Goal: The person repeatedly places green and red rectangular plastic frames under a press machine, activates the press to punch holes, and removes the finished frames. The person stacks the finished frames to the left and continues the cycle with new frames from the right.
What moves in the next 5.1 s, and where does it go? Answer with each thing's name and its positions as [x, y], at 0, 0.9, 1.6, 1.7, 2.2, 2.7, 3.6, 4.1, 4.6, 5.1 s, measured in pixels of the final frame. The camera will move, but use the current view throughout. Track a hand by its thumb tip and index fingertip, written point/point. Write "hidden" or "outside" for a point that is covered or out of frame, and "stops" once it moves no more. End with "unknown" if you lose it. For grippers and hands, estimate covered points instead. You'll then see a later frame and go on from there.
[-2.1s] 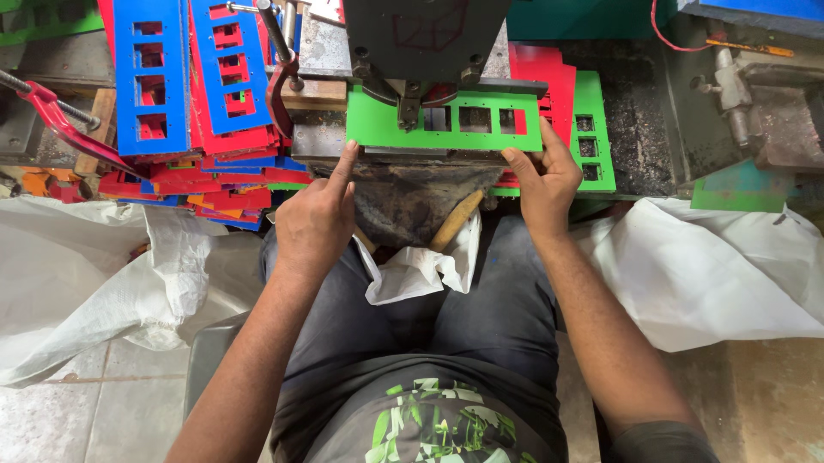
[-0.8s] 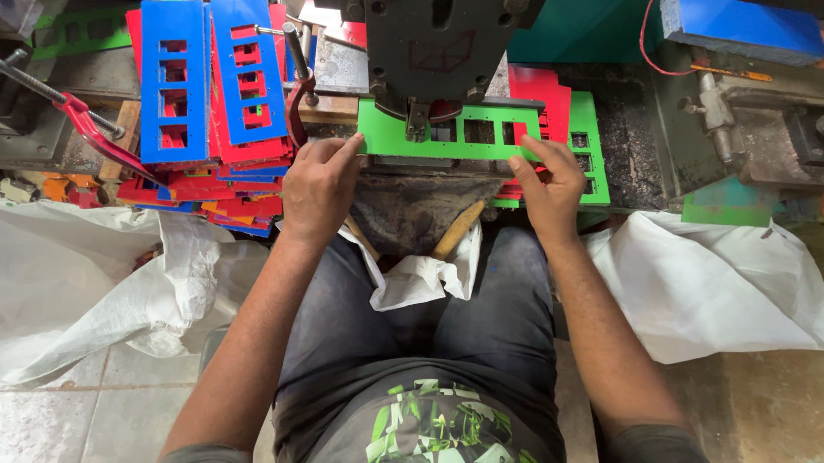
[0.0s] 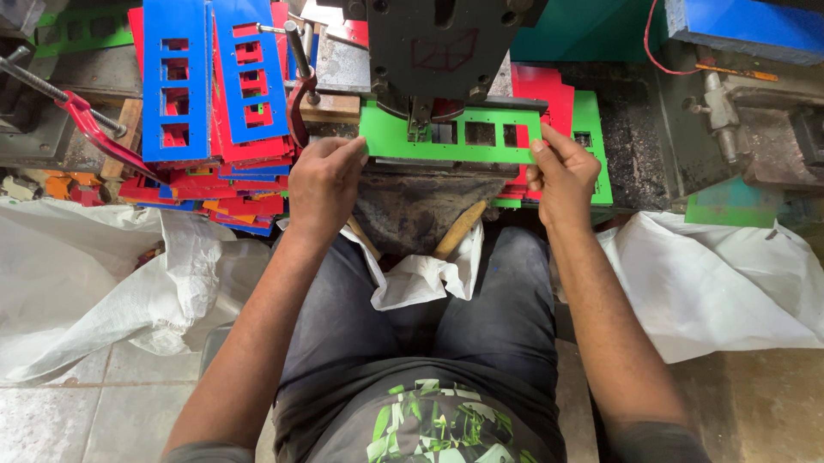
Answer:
green plastic frame with rectangular cutouts: [451, 134] [329, 207] [161, 63] [163, 69] [166, 67] [161, 60] [163, 77] stops
green plastic frame with rectangular cutouts: [587, 139] [587, 139] [587, 139] [587, 139] [585, 149] [610, 138] [543, 183] [518, 146] [509, 142] [486, 139]
left hand: [363, 156]/[361, 139] [264, 226]/[223, 207] [213, 87]/[158, 75] [218, 93]/[172, 87] [219, 64]/[190, 57] [210, 68]/[134, 51] [447, 191]/[461, 208] [434, 149]/[441, 166] [430, 187]/[422, 148] [400, 195]/[403, 157]
right hand: [533, 142]/[535, 125] [398, 275]/[393, 267] [456, 274]/[462, 252] [532, 236]/[544, 214] [589, 186]/[608, 194] [645, 161]/[653, 157] [632, 159]/[633, 146] [579, 185]/[590, 158] [569, 176]/[580, 150] [548, 170]/[557, 148]

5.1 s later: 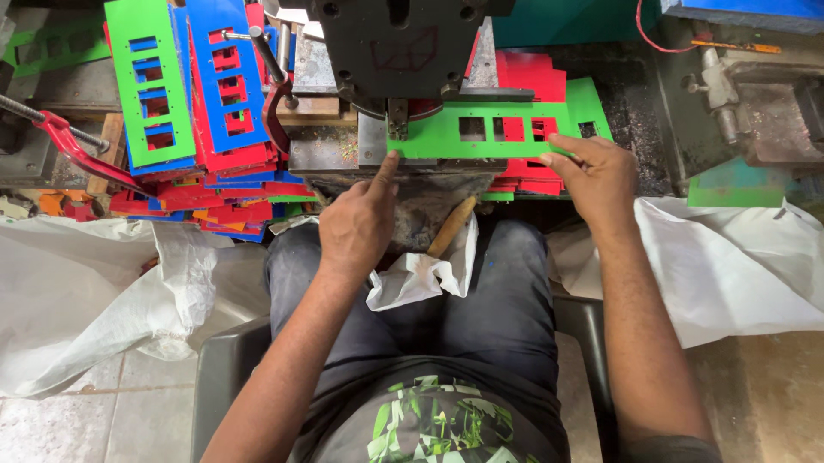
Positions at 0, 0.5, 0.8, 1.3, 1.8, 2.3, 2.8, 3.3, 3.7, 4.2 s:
green plastic frame with rectangular cutouts: [478, 131] [434, 130] stops
left hand: [395, 191]/[395, 154] [348, 186]/[349, 151] stops
right hand: [545, 160]/[553, 136] [500, 158]/[511, 136] stops

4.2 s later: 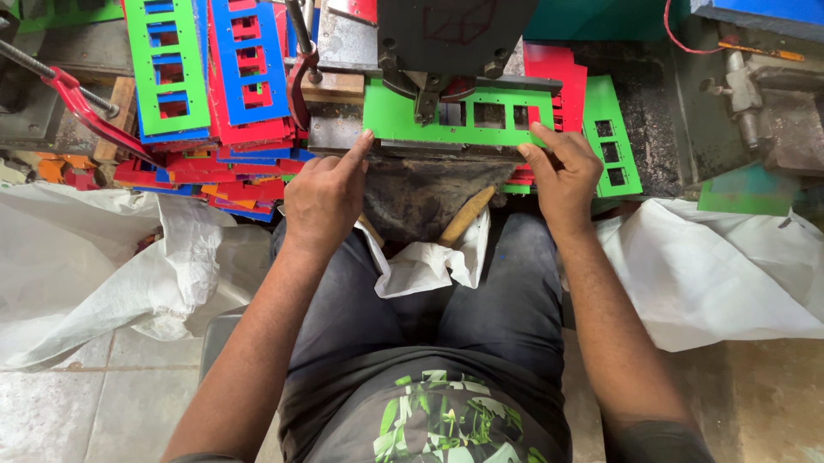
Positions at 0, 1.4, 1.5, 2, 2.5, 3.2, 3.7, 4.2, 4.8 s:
green plastic frame with rectangular cutouts: [458, 113] [457, 111] [458, 111] [460, 130] [364, 201] [153, 32] [175, 58] [166, 50] [166, 50]
green plastic frame with rectangular cutouts: [606, 134] [606, 134] [606, 134] [606, 134] [606, 134] [606, 134] [610, 132] [623, 118] [648, 178]
left hand: [362, 165]/[369, 131] [363, 117]/[358, 144] [363, 115]/[358, 141] [365, 132]/[356, 158] [295, 193]/[265, 178] [195, 57]/[157, 56] [222, 46]/[211, 55] [179, 69]/[174, 60] [500, 207]/[489, 186]
right hand: [522, 148]/[535, 125] [545, 103]/[567, 72] [545, 102]/[563, 72] [543, 128]/[559, 99] [443, 255]/[438, 238] [473, 256]/[474, 232] [615, 158]/[649, 163] [646, 153]/[670, 150] [773, 136]/[775, 130]

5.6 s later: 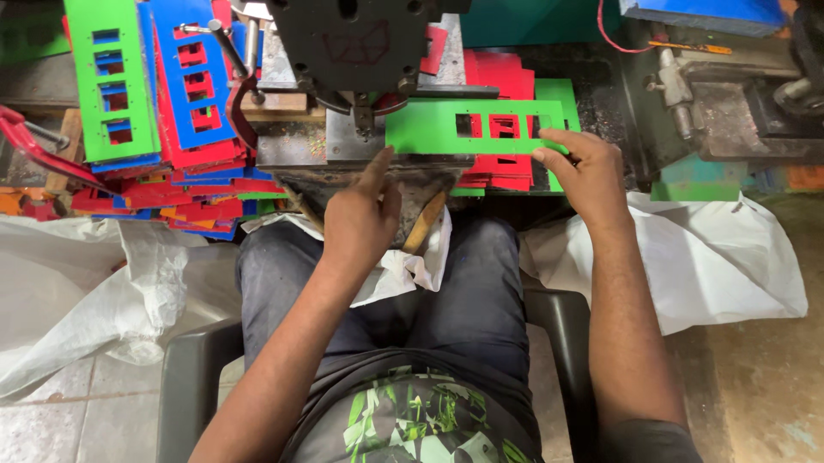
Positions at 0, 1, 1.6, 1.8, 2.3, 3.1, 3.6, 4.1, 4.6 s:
green plastic frame with rectangular cutouts: [474, 127] [463, 127] [446, 127] [440, 126] [402, 126] stops
left hand: [398, 185]/[387, 146] [385, 193]/[377, 147] [364, 191]/[360, 149] [358, 192]/[354, 148] [314, 191]/[314, 147] stops
right hand: [537, 154]/[546, 132] [524, 156]/[541, 125] [511, 160]/[529, 129] [504, 156]/[521, 125] [466, 154]/[485, 126] stops

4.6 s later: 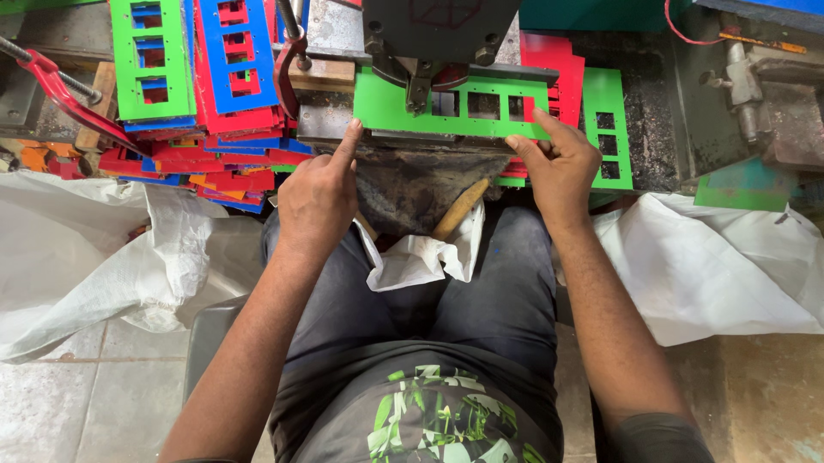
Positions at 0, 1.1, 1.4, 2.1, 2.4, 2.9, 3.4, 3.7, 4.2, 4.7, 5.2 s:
green plastic frame with rectangular cutouts: [452, 104] [450, 103] [450, 101] [453, 105] [452, 106] [451, 110] [379, 209] [219, 110] [229, 17] [225, 8] [230, 28]
left hand: [349, 167]/[355, 120] [353, 164]/[355, 118] [355, 168]/[353, 120] [347, 116]/[347, 135] [353, 117]/[354, 133] [354, 120]/[355, 138] [275, 168]/[282, 171] [288, 139]/[180, 104] [270, 31]/[207, 11] [258, 38]/[224, 33] [236, 113]/[213, 89]
right hand: [513, 139]/[534, 110] [512, 138]/[532, 108] [520, 136]/[536, 111] [542, 99]/[566, 67] [538, 98]/[560, 66] [536, 101]/[559, 68] [466, 254]/[464, 250] [307, 224]/[311, 207] [483, 241]/[483, 207] [618, 151]/[644, 157] [619, 172]/[626, 182]

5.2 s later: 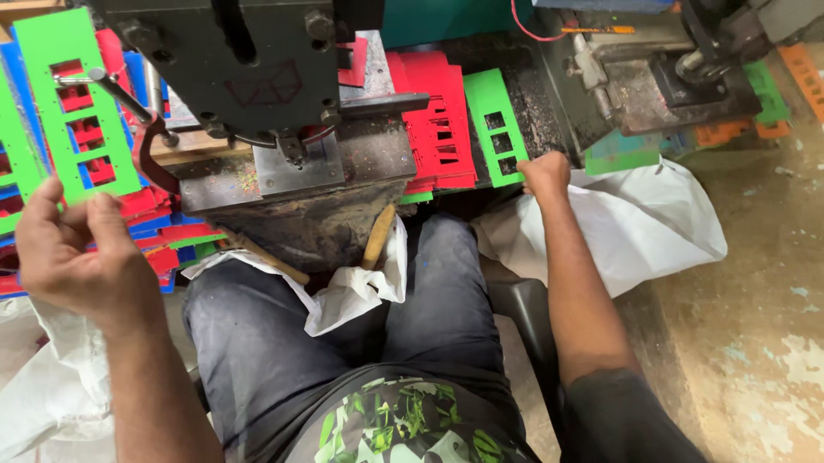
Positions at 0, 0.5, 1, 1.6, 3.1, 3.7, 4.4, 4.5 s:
green plastic frame with rectangular cutouts: [497, 127] [536, 126] [495, 183] [413, 136] [332, 145] stops
left hand: [105, 203]/[69, 185] [302, 246]/[295, 236] [407, 217]/[415, 217] [341, 183]/[335, 184] [264, 224]/[251, 180] stops
right hand: [517, 161]/[526, 167] [595, 107]/[609, 91] [593, 138]/[612, 121] [474, 159]/[478, 131] [403, 163]/[419, 122] stops

